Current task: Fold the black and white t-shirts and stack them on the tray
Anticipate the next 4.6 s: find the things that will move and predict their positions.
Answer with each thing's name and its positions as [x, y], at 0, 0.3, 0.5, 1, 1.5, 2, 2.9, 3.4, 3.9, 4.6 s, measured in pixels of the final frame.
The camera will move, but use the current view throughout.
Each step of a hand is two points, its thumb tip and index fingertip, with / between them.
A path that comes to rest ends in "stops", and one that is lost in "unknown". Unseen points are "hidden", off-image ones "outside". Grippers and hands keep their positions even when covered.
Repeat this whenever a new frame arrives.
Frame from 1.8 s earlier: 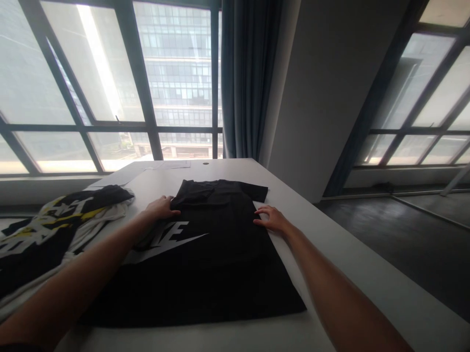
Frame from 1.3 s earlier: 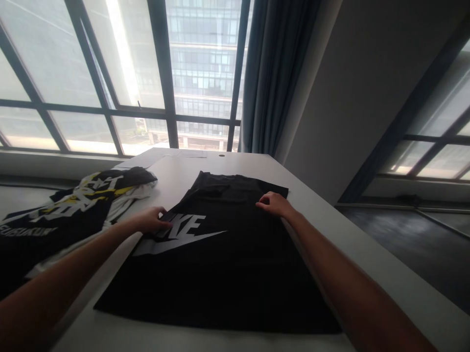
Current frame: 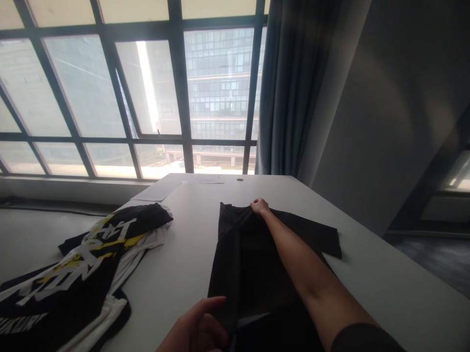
black Nike t-shirt: [263, 279] [259, 283] [258, 283] [261, 283] [257, 276] [257, 270] [255, 269] [265, 269] [260, 268] [251, 270]
left hand: outside/[225, 301] outside outside/[236, 339] outside/[230, 304] outside/[231, 303] outside/[229, 301] [224, 319]/[225, 285] [237, 224]/[232, 215] [229, 214]/[230, 214] [232, 220]/[232, 214]
right hand: [249, 204]/[253, 202] [248, 215]/[250, 207] [250, 209]/[251, 204] [248, 216]/[248, 210] [222, 215]/[227, 209] [218, 210]/[224, 204] [258, 206]/[261, 203] [307, 224]/[319, 226] [280, 196]/[282, 192] [252, 209]/[252, 207]

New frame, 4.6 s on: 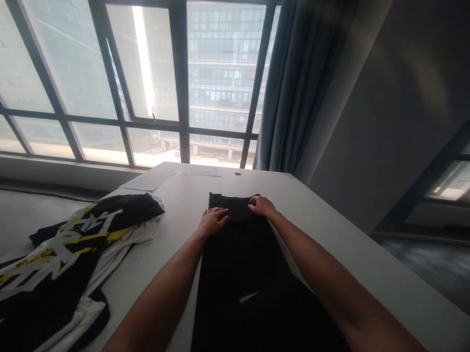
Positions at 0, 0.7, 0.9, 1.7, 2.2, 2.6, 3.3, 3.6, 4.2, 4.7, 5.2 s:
black Nike t-shirt: [244, 269] [241, 267] [241, 266] [237, 274] [238, 276] [238, 274] [238, 285] [238, 294] [234, 292] [233, 291] [231, 289]
left hand: [228, 216]/[228, 210] [232, 217]/[233, 219] [231, 218]/[228, 221] [221, 215]/[223, 212] [229, 219]/[227, 207] [231, 218]/[224, 206] [223, 216]/[217, 211] [214, 210]/[206, 205] [203, 206]/[201, 203] [208, 208]/[202, 205] [198, 203]/[196, 205]
right hand: [249, 206]/[249, 203] [244, 208]/[245, 202] [250, 204]/[252, 201] [253, 217]/[253, 217] [269, 216]/[268, 217] [246, 216]/[248, 208] [248, 220]/[255, 211] [257, 223]/[262, 214] [261, 221]/[265, 215] stops

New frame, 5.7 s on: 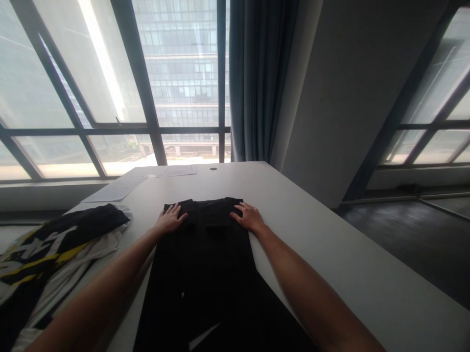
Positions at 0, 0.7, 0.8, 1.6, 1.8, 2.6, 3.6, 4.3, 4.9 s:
black Nike t-shirt: [206, 282] [207, 281] [207, 281] [210, 281] [210, 281] [209, 279] [211, 275] [212, 237] [216, 235]
left hand: [186, 213]/[182, 206] [201, 214]/[194, 207] [202, 219]/[195, 210] [199, 227]/[200, 228] [197, 226]/[198, 226] [183, 216]/[175, 208] [195, 233]/[190, 221] [197, 204]/[194, 199] [202, 280]/[200, 255]
right hand: [231, 213]/[235, 206] [233, 212]/[237, 205] [234, 212]/[237, 205] [221, 212]/[219, 209] [228, 206]/[227, 201] [213, 224]/[217, 213] [226, 214]/[230, 206] [215, 206]/[220, 198] [252, 245]/[264, 239]

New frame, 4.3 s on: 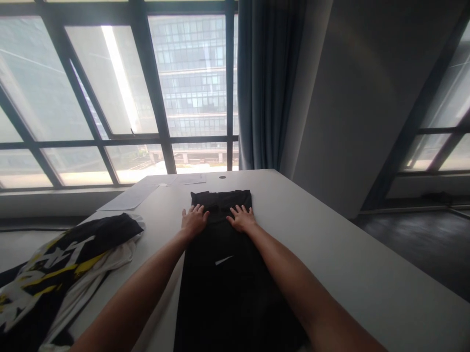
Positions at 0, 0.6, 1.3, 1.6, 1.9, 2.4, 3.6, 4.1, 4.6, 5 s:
black Nike t-shirt: [224, 249] [230, 249] [230, 268] [237, 285] [236, 293] [236, 288] [224, 318] [221, 328] [214, 287] [215, 294]
left hand: [209, 214]/[206, 208] [218, 299]/[214, 270] [190, 335]/[196, 324] [190, 342]/[197, 328] outside outside [162, 313]/[168, 292] [179, 343]/[184, 311] [174, 314]/[181, 282] [175, 311]/[181, 283]
right hand: [227, 216]/[231, 207] [268, 260]/[281, 254] [309, 286]/[309, 282] [309, 296]/[303, 287] [290, 314]/[283, 305] [279, 315]/[273, 286] [277, 281]/[271, 271] [266, 317]/[258, 288] [262, 286]/[255, 269] [263, 287]/[260, 260]

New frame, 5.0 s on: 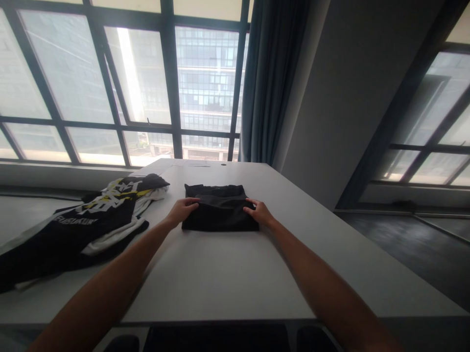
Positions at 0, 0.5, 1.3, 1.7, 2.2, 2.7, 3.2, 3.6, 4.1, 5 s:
black Nike t-shirt: [218, 208] [218, 212] [220, 204] [220, 207] [220, 205] [218, 207] [219, 214] [218, 213] [219, 214] [212, 228]
left hand: [200, 206]/[200, 202] [192, 234]/[194, 227] [193, 213]/[195, 209] [193, 226]/[193, 222] [216, 223]/[219, 212] [212, 222]/[206, 211] [202, 219]/[197, 210] [196, 213]/[194, 205] [184, 231]/[194, 214] [189, 216]/[182, 218]
right hand: [244, 208]/[244, 199] [246, 220]/[243, 211] [249, 211]/[244, 207] [251, 217]/[246, 210] [224, 220]/[222, 208] [235, 216]/[240, 208] [239, 214]/[243, 212] [243, 211]/[243, 206] [255, 226]/[246, 213] [241, 219]/[240, 208]

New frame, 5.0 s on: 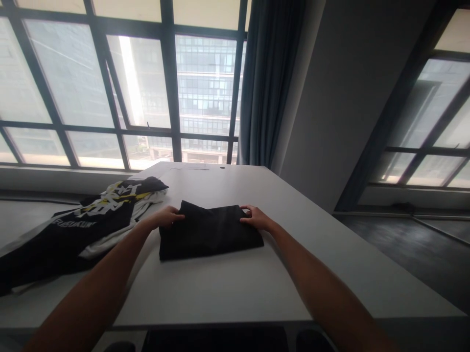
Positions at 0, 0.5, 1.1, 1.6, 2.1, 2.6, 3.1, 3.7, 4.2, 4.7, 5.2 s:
black Nike t-shirt: [211, 231] [215, 222] [217, 221] [220, 223] [219, 223] [221, 223] [224, 217] [234, 218] [264, 196] [278, 189] [278, 188]
left hand: [187, 218]/[180, 221] [190, 206]/[187, 211] [186, 214]/[184, 215] [194, 215]/[189, 210] [200, 219]/[194, 209] [196, 222]/[191, 210] [189, 216]/[197, 214] [211, 226]/[210, 217] [210, 231]/[209, 222] [212, 230]/[212, 221] [210, 227]/[210, 218]
right hand: [239, 221]/[238, 210] [245, 213]/[242, 207] [247, 212]/[244, 208] [248, 218]/[247, 209] [240, 215]/[245, 209] [256, 209]/[255, 205] [235, 221]/[235, 220] [231, 234]/[226, 221] [261, 210]/[263, 206] [276, 200]/[277, 198] [276, 199]/[282, 198]

